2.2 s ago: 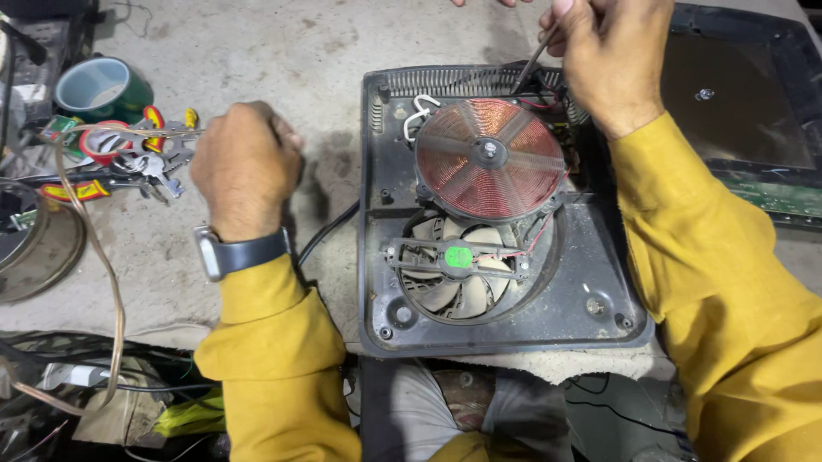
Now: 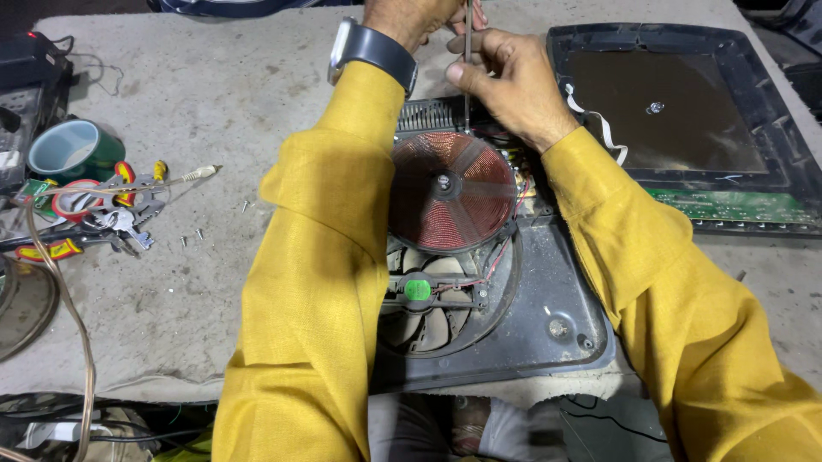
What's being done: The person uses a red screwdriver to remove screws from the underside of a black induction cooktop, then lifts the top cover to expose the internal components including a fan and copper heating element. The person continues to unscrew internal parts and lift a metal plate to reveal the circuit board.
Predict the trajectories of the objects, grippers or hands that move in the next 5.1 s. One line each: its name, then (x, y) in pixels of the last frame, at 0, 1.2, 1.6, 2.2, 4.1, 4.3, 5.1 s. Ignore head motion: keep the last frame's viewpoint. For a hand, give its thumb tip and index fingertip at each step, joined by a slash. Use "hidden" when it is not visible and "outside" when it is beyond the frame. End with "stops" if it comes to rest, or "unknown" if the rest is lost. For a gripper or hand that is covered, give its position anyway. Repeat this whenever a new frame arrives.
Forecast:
red-handled screwdriver: (467, 51) (492, 56) hidden hidden (522, 112) (525, 116) (559, 63)
round copper induction coil: (447, 189) (447, 189) (447, 189) (447, 189) (445, 79) (446, 80) (423, 61)
small silver screw: (467, 131) (472, 124) hidden hidden (229, 214) stops
right hand: (443, 60)/(439, 36) (471, 64)/(483, 45) unknown

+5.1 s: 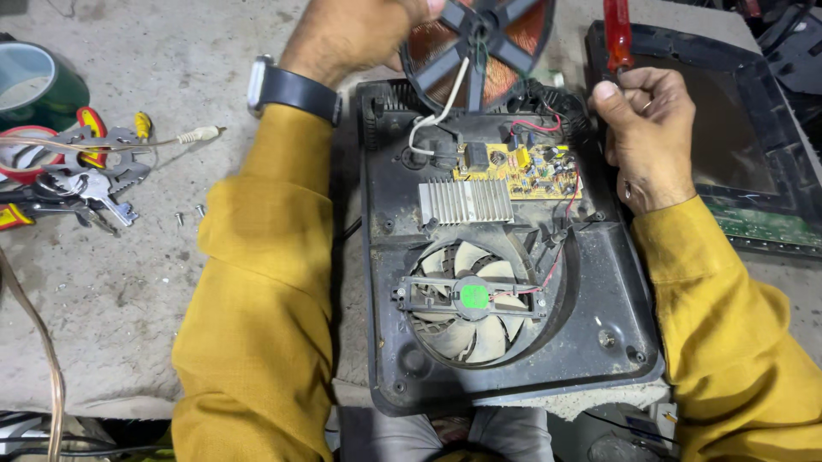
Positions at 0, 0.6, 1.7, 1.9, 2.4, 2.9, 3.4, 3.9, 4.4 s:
red-handled screwdriver: (619, 62) (633, 65) (648, 62) (630, 90) (616, 94) (622, 108) (693, 144) (591, 125) (583, 118)
round copper induction coil: (478, 36) (412, 41) stops
left hand: outside (392, 11)/(347, 18) (463, 124)/(461, 65) (464, 120)/(462, 67) (467, 117)/(463, 65) (468, 119)/(464, 61) (544, 143)/(536, 110) (525, 195)/(520, 175) (521, 185)/(506, 183)
right hand: (603, 85)/(625, 80) (630, 80)/(643, 78) (601, 83)/(608, 83) (574, 97)/(586, 88) (570, 97)/(575, 91) (578, 127)/(585, 124) (766, 36)/(728, 76) outside/(652, 72) (733, 11)/(645, 63)

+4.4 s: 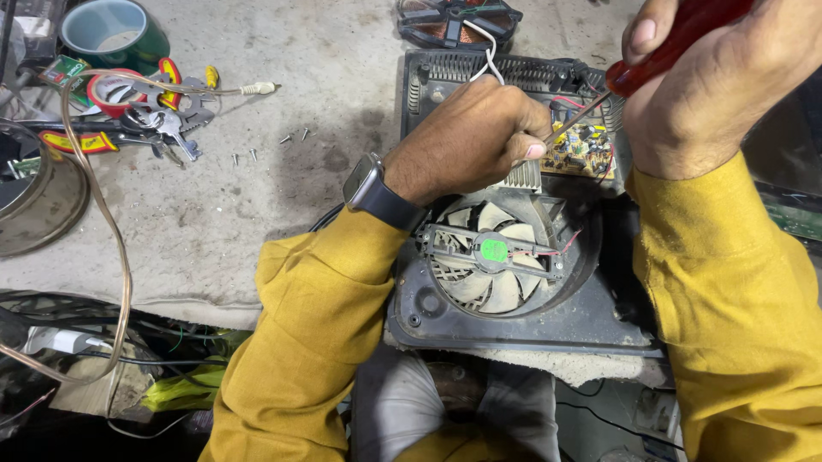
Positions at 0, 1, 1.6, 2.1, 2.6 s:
red-handled screwdriver: (616, 85) (585, 53) (568, 66) (569, 61) (625, 38)
left hand: (550, 151)/(535, 148) (577, 126)/(560, 103) (549, 154)/(516, 143) (539, 157)/(528, 105) (497, 183)/(496, 149)
right hand: outside/(683, 29) (554, 91)/(564, 34) (542, 134)/(549, 102) (534, 125)/(526, 102) (586, 82)/(597, 57)

